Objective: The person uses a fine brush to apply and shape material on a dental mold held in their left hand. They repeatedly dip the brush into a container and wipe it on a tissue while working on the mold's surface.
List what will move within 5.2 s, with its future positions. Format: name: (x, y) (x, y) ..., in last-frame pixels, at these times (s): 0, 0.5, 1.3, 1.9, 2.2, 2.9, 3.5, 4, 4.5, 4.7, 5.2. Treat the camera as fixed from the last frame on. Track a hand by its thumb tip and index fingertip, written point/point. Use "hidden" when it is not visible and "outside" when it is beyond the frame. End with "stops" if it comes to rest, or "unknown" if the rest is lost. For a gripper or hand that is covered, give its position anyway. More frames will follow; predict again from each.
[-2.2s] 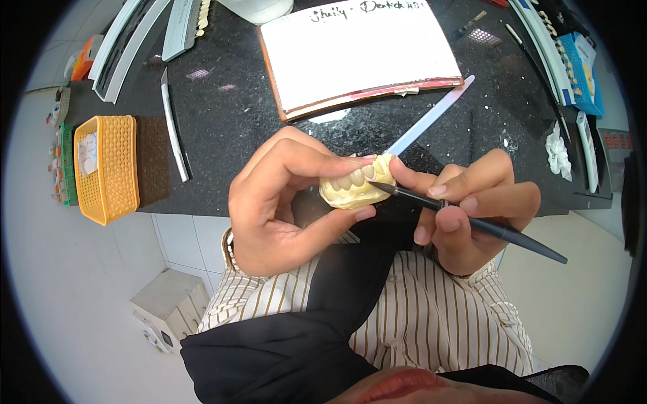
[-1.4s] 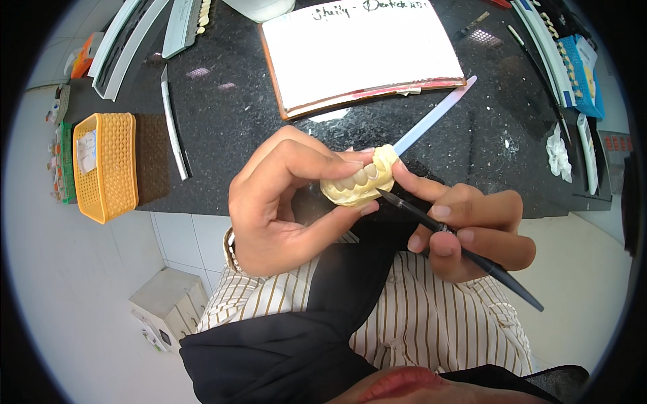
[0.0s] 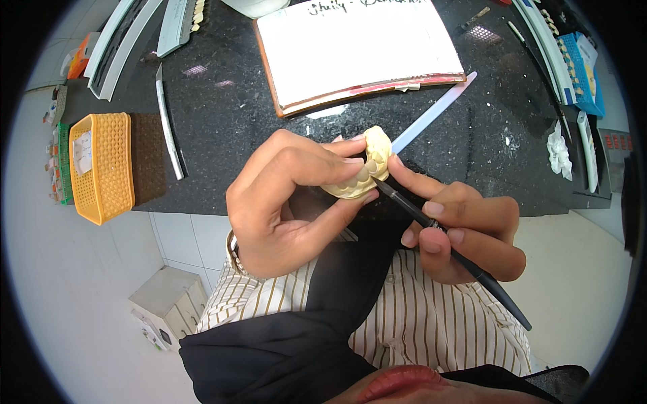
yellow dental mold: (363, 173) (363, 173) (360, 177) (359, 182) (359, 183) (361, 190) (363, 198) (363, 199) (363, 190) stops
fine brush with dark gray handle: (454, 252) (470, 232) (490, 211) (482, 215) (479, 210) (480, 194) (477, 191) (476, 190) (477, 220) stops
right hand: (420, 238)/(452, 232) (431, 233)/(467, 226) (465, 200)/(491, 195) (460, 215)/(485, 195) (453, 213)/(477, 192) (463, 194)/(481, 182) (455, 190)/(478, 180) (454, 187)/(477, 177) (453, 225)/(474, 208) (451, 220)/(472, 205) (457, 225)/(474, 206)

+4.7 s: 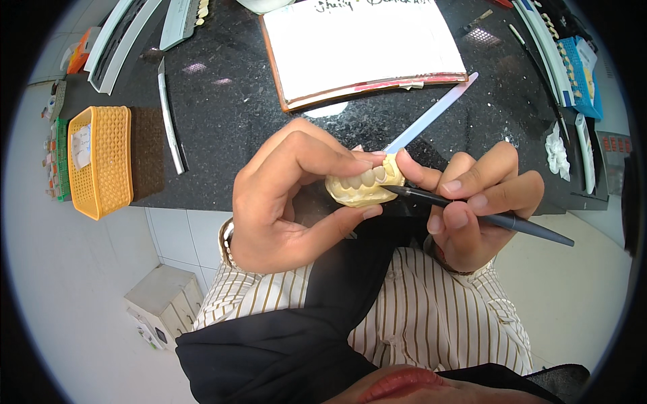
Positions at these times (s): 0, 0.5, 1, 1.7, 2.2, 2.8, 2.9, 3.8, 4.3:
yellow dental mold: (366, 183) (365, 184) (365, 184) (366, 174) (373, 153) (465, 373) (458, 377) (443, 382) (442, 382)
fine brush with dark gray handle: (478, 213) (477, 213) (476, 209) (517, 187) (533, 218) (522, 401) outside outside outside
left hand: (365, 209)/(357, 169) (373, 207)/(361, 168) (369, 210)/(354, 172) (368, 199)/(355, 163) (371, 179)/(352, 134) (444, 376)/(469, 377) (440, 380)/(466, 378) (430, 386)/(451, 383) (428, 386)/(449, 382)
right hand: (454, 215)/(474, 200) (460, 220)/(476, 201) (458, 212)/(475, 195) (543, 199)/(527, 165) (514, 197)/(530, 177) (499, 403)/(521, 390) outside/(512, 398) outside/(495, 401) outside

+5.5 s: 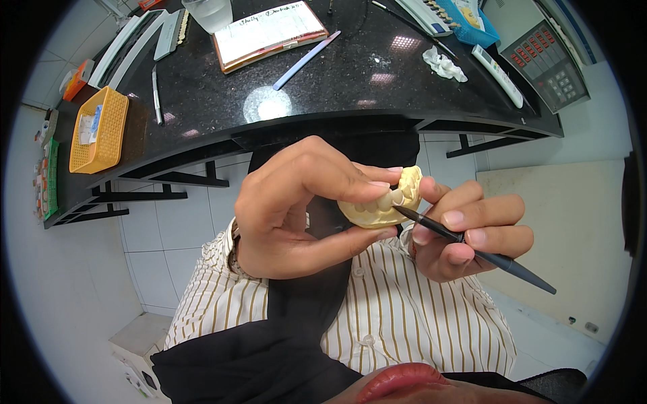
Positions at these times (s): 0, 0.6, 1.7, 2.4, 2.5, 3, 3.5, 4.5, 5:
yellow dental mold: (385, 203) (386, 208) (382, 203) (381, 202) (381, 202) (379, 200) (379, 199) (377, 193) (375, 186)
fine brush with dark gray handle: (475, 248) (485, 218) (480, 206) (484, 209) (483, 212) (483, 217) (479, 224) (468, 171) (474, 210)
left hand: (369, 227)/(373, 189) (384, 240)/(379, 190) (380, 237)/(377, 185) (381, 235)/(378, 183) (380, 236)/(377, 184) (378, 234)/(375, 183) (378, 230)/(375, 182) (370, 225)/(372, 172) (372, 215)/(371, 166)
right hand: (459, 260)/(475, 234) (483, 231)/(488, 200) (473, 214)/(478, 191) (478, 219)/(483, 192) (473, 221)/(480, 197) (475, 226)/(484, 202) (462, 233)/(480, 211) (450, 171)/(457, 161) (450, 202)/(464, 192)

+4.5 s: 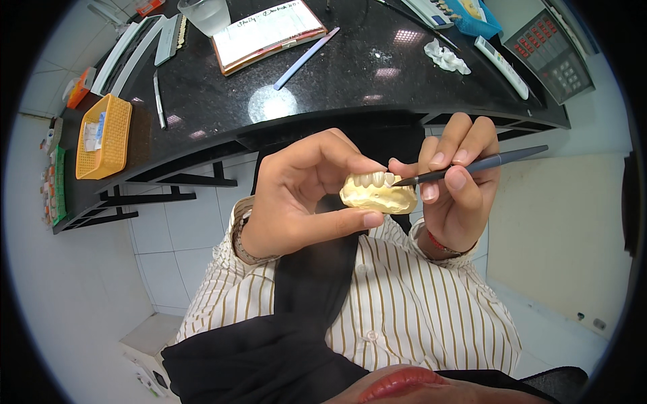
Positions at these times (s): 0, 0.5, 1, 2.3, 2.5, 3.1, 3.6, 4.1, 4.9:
yellow dental mold: (378, 192) (376, 185) (372, 187) (235, 101) (237, 105) (243, 107) (260, 101) (211, 91) (222, 99)
fine brush with dark gray handle: (471, 168) (477, 208) (473, 210) (479, 133) (478, 132) (477, 132) (473, 127) (468, 129) (465, 135)
left hand: (373, 225)/(373, 171) (375, 214)/(372, 165) (371, 219)/(369, 169) (248, 125)/(213, 103) (250, 129)/(214, 100) (259, 135)/(221, 110) (276, 131)/(237, 109) (224, 97)/(211, 90) (227, 111)/(221, 100)
right hand: (453, 168)/(460, 157) (452, 201)/(467, 189) (435, 204)/(466, 196) (470, 116)/(466, 116) (473, 118)/(469, 116) (464, 121)/(466, 112) (463, 118)/(459, 110) (454, 120)/(452, 112) (449, 125)/(451, 117)

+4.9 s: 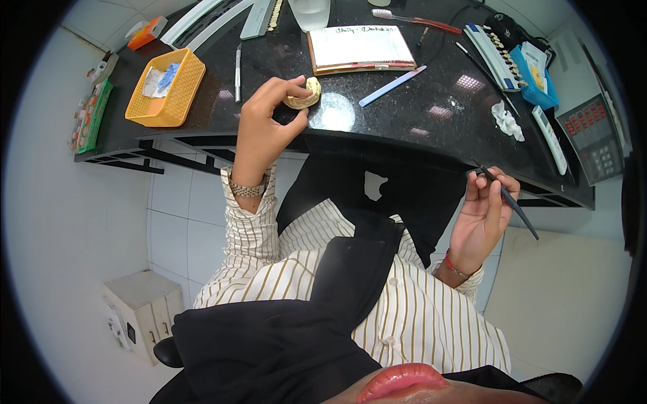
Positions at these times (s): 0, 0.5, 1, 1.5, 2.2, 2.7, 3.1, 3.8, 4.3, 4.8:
yellow dental mold: (305, 95) (308, 96) (312, 97) (312, 95) (311, 91) (322, 90) (324, 90) (320, 92) (357, 97) (413, 122)
fine brush with dark gray handle: (508, 197) (506, 195) (504, 193) (502, 191) (499, 188) (495, 184) (499, 184) (495, 182) (485, 176) (504, 210)
left hand: (307, 108)/(305, 95) (317, 108)/(305, 82) (311, 113)/(303, 79) (318, 113)/(302, 75) (325, 112)/(295, 76) (337, 111)/(304, 79) (343, 114)/(308, 80) (338, 112)/(302, 77) (367, 123)/(340, 79) (405, 154)/(393, 95)

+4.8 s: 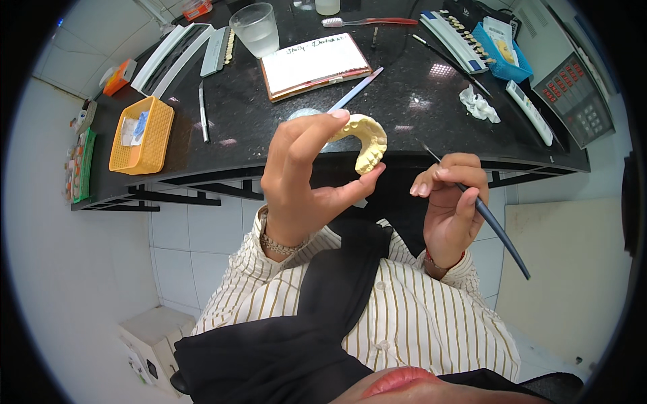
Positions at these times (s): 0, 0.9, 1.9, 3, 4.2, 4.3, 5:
yellow dental mold: (368, 135) (274, 119) (256, 107) (239, 103) (229, 110) (229, 109) (245, 104)
fine brush with dark gray handle: (481, 207) (421, 170) (402, 143) (408, 139) (402, 142) stops
left hand: (370, 167)/(336, 115) (293, 139)/(259, 109) (270, 126)/(239, 94) (255, 122)/(221, 94) (246, 126)/(215, 95) (245, 126)/(215, 95) (258, 121)/(229, 94)
right hand: (469, 187)/(441, 176) (406, 125)/(388, 125) (386, 106)/(391, 104) (392, 107)/(396, 106) (381, 96)/(386, 99) (381, 96)/(387, 99) (385, 108)/(385, 102)

